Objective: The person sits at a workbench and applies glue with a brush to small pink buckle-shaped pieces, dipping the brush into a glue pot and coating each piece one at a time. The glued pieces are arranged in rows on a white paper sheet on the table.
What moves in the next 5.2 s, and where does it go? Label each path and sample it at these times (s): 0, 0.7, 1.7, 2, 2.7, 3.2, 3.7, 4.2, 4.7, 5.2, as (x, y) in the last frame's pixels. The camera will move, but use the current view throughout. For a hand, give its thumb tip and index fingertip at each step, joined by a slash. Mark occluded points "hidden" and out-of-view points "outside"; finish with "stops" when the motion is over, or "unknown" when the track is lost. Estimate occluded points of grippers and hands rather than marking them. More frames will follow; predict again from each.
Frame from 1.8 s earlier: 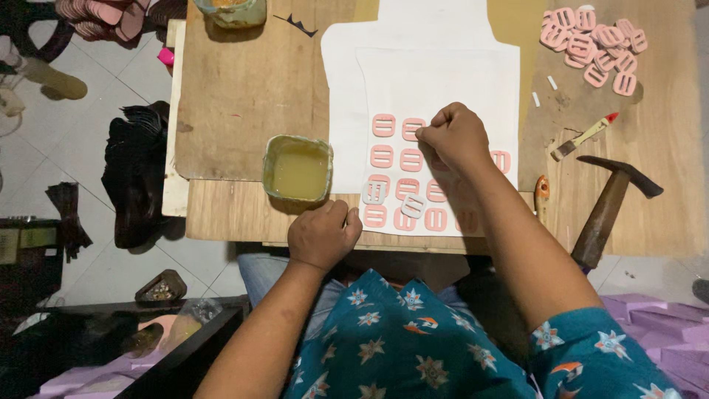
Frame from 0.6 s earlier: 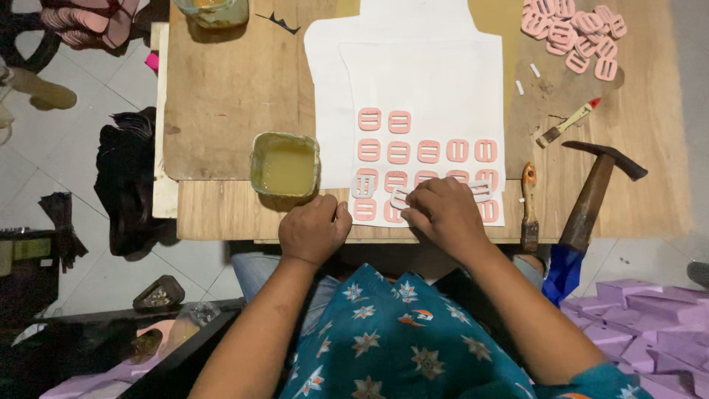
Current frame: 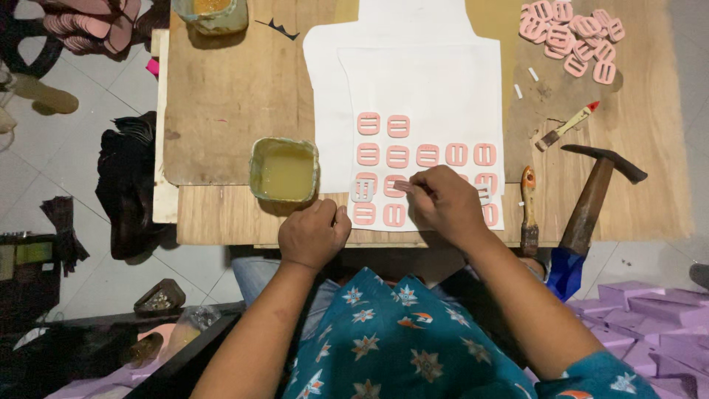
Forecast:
pink buckle piece: (403, 186) (429, 126) stops
pink buckle piece: (362, 190) (362, 190) (362, 190) (362, 190) (362, 190) (362, 190) (362, 190) (360, 192) (429, 164) (465, 125)
right hand: (411, 191)/(415, 182) (443, 118)/(455, 104) (442, 119)/(454, 109) (439, 120)/(454, 109) (437, 121)/(453, 114) (432, 134)/(439, 122) (423, 139)/(425, 128) (363, 199)/(368, 183) (432, 184)/(440, 158) (476, 126)/(482, 120)

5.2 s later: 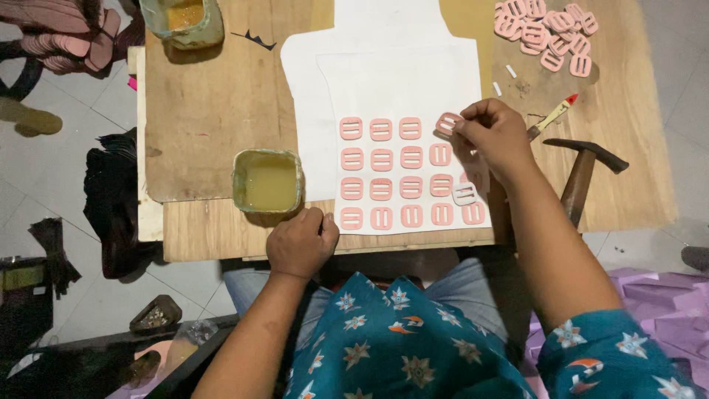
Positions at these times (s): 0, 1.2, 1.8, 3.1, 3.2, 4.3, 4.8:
right hand: (460, 124)/(465, 118) (451, 120)/(454, 117) (451, 119)/(452, 120) (452, 117)/(451, 118) (455, 118)/(451, 119) (442, 141)/(449, 116) (438, 142)/(445, 118)

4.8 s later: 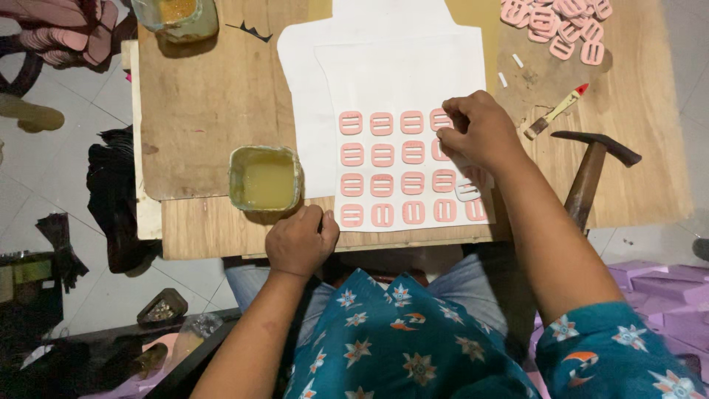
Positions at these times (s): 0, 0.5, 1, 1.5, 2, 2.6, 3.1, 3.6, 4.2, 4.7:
pink buckle piece: (468, 190) (468, 190) (468, 190) (466, 187) (481, 177) (493, 119) (473, 109) (466, 115) stops
right hand: (441, 135)/(449, 110) (440, 133)/(450, 110) (452, 125)/(450, 108) (468, 199)/(478, 176) (491, 190)/(498, 183) (504, 121)/(507, 115) (488, 106)/(490, 85) (476, 107)/(475, 105) stops

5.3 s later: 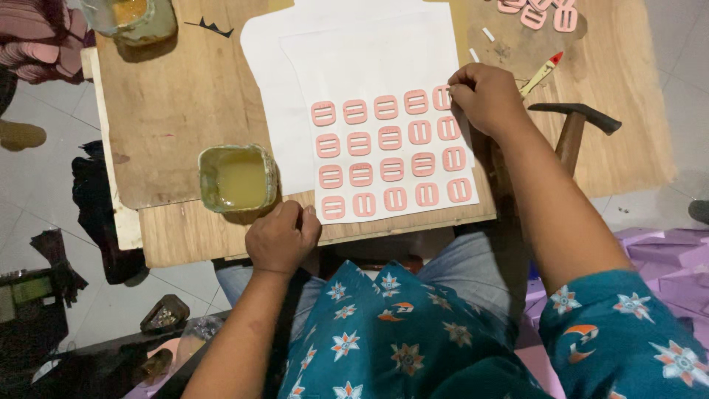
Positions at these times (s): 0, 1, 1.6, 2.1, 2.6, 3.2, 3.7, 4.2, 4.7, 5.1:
left hand: (310, 207)/(297, 221) (321, 209)/(295, 224) (320, 209)/(295, 224) (319, 209)/(296, 224) (315, 209)/(296, 223) (311, 214)/(300, 216) (413, 164)/(410, 152) (439, 114)/(441, 91) (436, 111)/(438, 102) (404, 105)/(405, 72)
right hand: (453, 89)/(455, 84) (475, 81)/(474, 74) (455, 104)/(454, 88) (452, 110)/(452, 91) (451, 110)/(460, 100) (457, 108)/(461, 96) (447, 96)/(458, 94) (442, 105)/(457, 100) (443, 108)/(455, 99) (444, 106)/(451, 93)

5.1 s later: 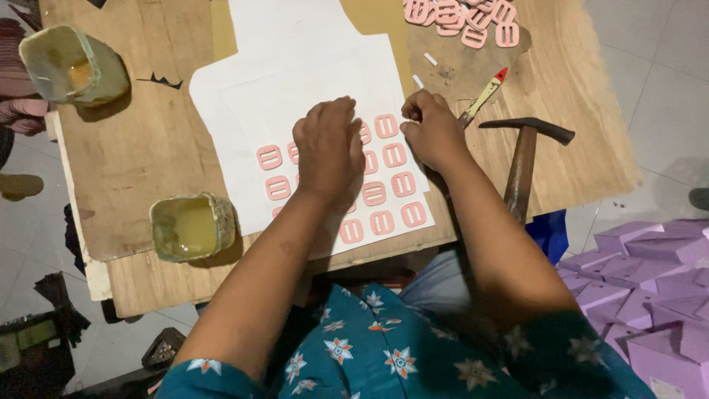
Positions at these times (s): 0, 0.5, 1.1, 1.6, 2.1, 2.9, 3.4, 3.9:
left hand: (358, 135)/(354, 102) (358, 144)/(355, 113) (336, 140)/(335, 113) (299, 272)/(286, 254) (304, 277)/(286, 250) (336, 202)/(321, 161) stops
right hand: (406, 127)/(411, 113) (406, 124)/(415, 111) (407, 127)/(416, 115) (416, 119)/(418, 104) (330, 206)/(338, 151) (350, 162)/(368, 115) (332, 179)/(343, 131) (406, 235)/(413, 200)

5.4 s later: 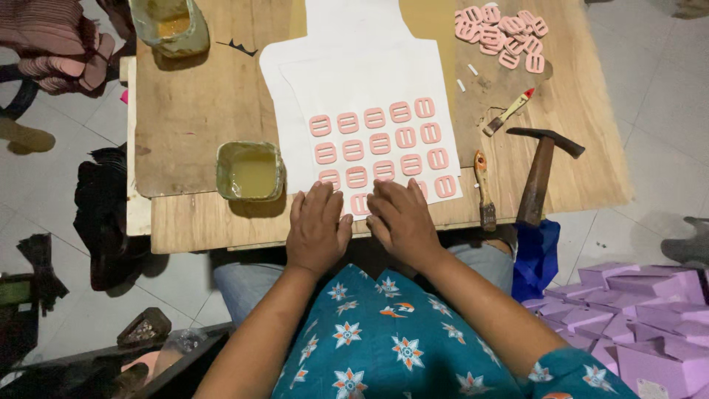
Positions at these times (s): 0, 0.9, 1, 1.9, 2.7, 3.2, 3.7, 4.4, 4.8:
white sheet with rows of pink buckles: (373, 130) (373, 130) (373, 130) (373, 130) (373, 130) (373, 130) (373, 130) (379, 115) (374, 95)
small brush with red-tipped handle: (508, 112) (508, 112) (508, 112) (508, 112) (512, 78) (285, 161) (259, 157) (427, 112) (427, 85)
left hand: (349, 218)/(339, 194) (341, 225)/(333, 210) (342, 225)/(332, 210) (341, 228)/(330, 210) (350, 230)/(338, 210) (336, 242)/(325, 215) (346, 247)/(331, 214) (361, 232)/(341, 194) (360, 212)/(336, 174)
right hand: (369, 221)/(370, 201) (401, 214)/(408, 213) (435, 200)/(441, 196) (477, 182)/(505, 164) (496, 79)/(509, 72) (286, 171)/(287, 157) (268, 167)/(261, 152) (442, 101)/(430, 109) (442, 67)/(430, 78)

